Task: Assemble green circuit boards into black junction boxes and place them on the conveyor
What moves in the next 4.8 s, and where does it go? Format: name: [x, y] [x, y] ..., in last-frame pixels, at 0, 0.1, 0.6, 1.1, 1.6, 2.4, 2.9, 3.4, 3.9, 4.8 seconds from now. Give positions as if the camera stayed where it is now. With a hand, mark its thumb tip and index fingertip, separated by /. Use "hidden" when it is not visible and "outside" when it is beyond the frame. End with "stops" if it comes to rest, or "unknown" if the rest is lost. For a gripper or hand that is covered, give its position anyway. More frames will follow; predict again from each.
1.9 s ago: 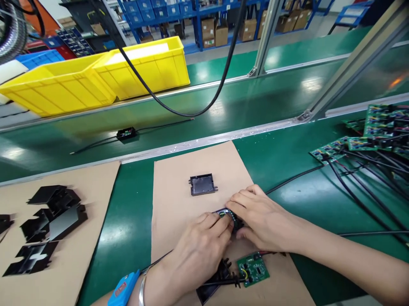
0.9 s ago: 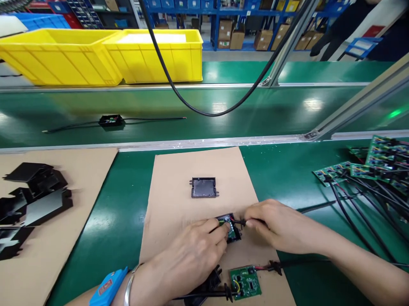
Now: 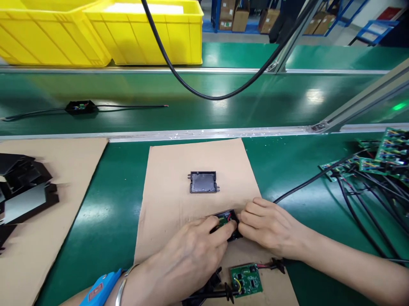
black junction box: [226, 224] [227, 223] [240, 229] [235, 223] [236, 224] [248, 227] [273, 248] hidden hidden hidden
green circuit board with cables: [225, 222] [226, 221] [240, 228] [235, 222] [237, 220] [248, 224] [274, 246] hidden hidden hidden
left hand: [220, 248]/[224, 244] [220, 248]/[227, 240] [221, 245]/[233, 235] [223, 245]/[227, 239] [219, 246]/[227, 235] [215, 245]/[235, 224] [220, 248]/[238, 227] [177, 214]/[181, 216] [170, 118]/[169, 117] [277, 208]/[264, 188]
right hand: [244, 226]/[247, 233] [243, 227]/[244, 232] [253, 218]/[240, 222] [242, 227]/[233, 218] [240, 224]/[234, 216] [253, 229]/[244, 215] [254, 223]/[248, 226] [275, 195]/[267, 197] [288, 139]/[277, 133] unknown

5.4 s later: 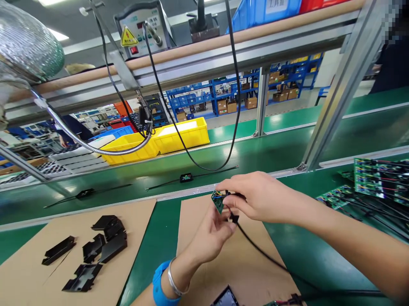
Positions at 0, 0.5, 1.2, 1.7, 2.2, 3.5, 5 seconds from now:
black junction box: [221, 221] [221, 221] [219, 244] [221, 243] [224, 249] [221, 250] [224, 244]
green circuit board with cables: [218, 201] [219, 206] [220, 239] [215, 236] [219, 244] [220, 246] [223, 241]
left hand: [236, 223]/[231, 205] [210, 201]/[219, 194] [225, 247]/[219, 227] [219, 244]/[218, 242] [220, 260]/[219, 239] [202, 254]/[207, 259] [219, 261]/[229, 251]
right hand: [229, 198]/[222, 196] [227, 212]/[219, 201] [234, 234]/[219, 228] [229, 240]/[221, 238] [226, 242]/[229, 243] [226, 244]/[225, 247] [237, 260]/[225, 234]

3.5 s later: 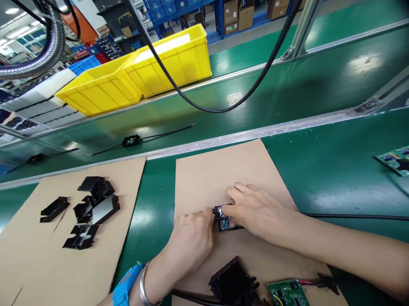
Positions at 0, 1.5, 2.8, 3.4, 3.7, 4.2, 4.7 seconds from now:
black junction box: [227, 218] [231, 217] [232, 216] [231, 216] [232, 218] [226, 214] [168, 135]
green circuit board with cables: [226, 218] [230, 216] [232, 214] [231, 214] [232, 216] [226, 215] [168, 134]
left hand: [203, 222]/[210, 225] [224, 233]/[237, 224] [223, 238]/[239, 224] [224, 240]/[245, 222] [224, 239]/[243, 220] [183, 216]/[187, 220] [197, 164]/[197, 157]
right hand: [233, 213]/[233, 217] [248, 235]/[234, 204] [256, 210]/[255, 216] [256, 213]/[254, 218] [254, 213]/[253, 221] [273, 194]/[272, 199] [258, 167]/[255, 163]

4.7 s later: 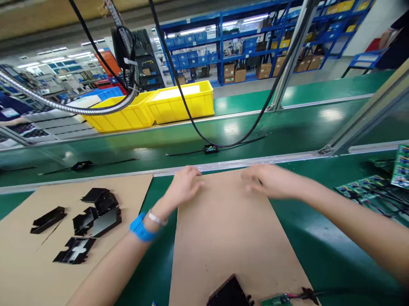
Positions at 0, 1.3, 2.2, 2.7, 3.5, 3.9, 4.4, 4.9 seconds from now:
black junction box: [229, 293] [236, 270] [237, 270] [235, 268] [245, 268] [253, 268] [254, 268] [254, 265]
green circuit board with cables: [276, 301] [232, 264] [233, 268] [234, 267] [244, 263] [253, 264] stops
left hand: [202, 183]/[202, 177] [231, 283]/[230, 250] [222, 271]/[217, 290] [212, 275]/[222, 262] [225, 286]/[234, 277] [247, 291]/[260, 276] [245, 285]/[256, 278] [244, 284]/[252, 285]
right hand: [251, 188]/[248, 185] [248, 272]/[242, 269] [243, 267]/[242, 272] [241, 262]/[240, 267] [238, 281]/[241, 258] [263, 287]/[248, 257] [278, 282]/[263, 246] [269, 258]/[283, 273]

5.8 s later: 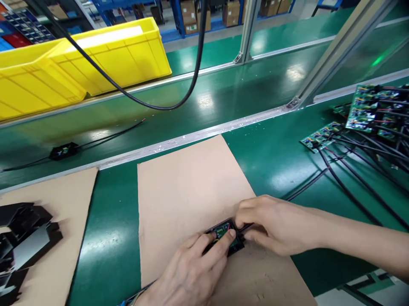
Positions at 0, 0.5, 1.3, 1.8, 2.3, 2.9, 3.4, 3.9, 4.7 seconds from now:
black junction box: [225, 238] [232, 235] [222, 240] [203, 274] [198, 274] [214, 280] [231, 260] [160, 184] [71, 138]
green circuit board with cables: [224, 235] [231, 232] [221, 237] [202, 275] [197, 274] [213, 281] [230, 259] [160, 183] [71, 137]
black junction box: outside outside outside outside outside outside outside outside [22, 289]
black junction box: outside outside outside outside outside outside outside outside [0, 271]
left hand: [212, 262]/[228, 248] [215, 266]/[230, 247] [230, 268]/[237, 237] [198, 264]/[203, 252] [201, 256]/[205, 258] [197, 255]/[204, 248] [206, 264]/[216, 242] [128, 187]/[133, 188] outside
right hand: [249, 228]/[246, 234] [242, 228]/[244, 235] [247, 230]/[242, 234] [249, 227]/[237, 230] [237, 242]/[234, 242] [229, 258]/[221, 237] [227, 253]/[228, 233] [236, 152]/[232, 152] [13, 288]/outside

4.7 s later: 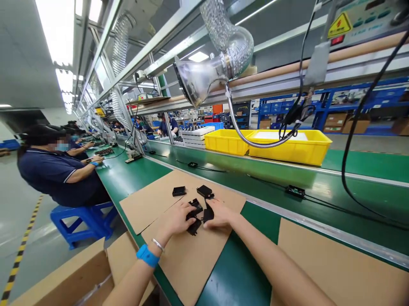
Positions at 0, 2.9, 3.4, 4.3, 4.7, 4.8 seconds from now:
black junction box: [208, 212] hidden hidden hidden outside outside
black junction box: [194, 208] hidden hidden hidden outside outside
left hand: [194, 219]/[196, 210] outside unknown

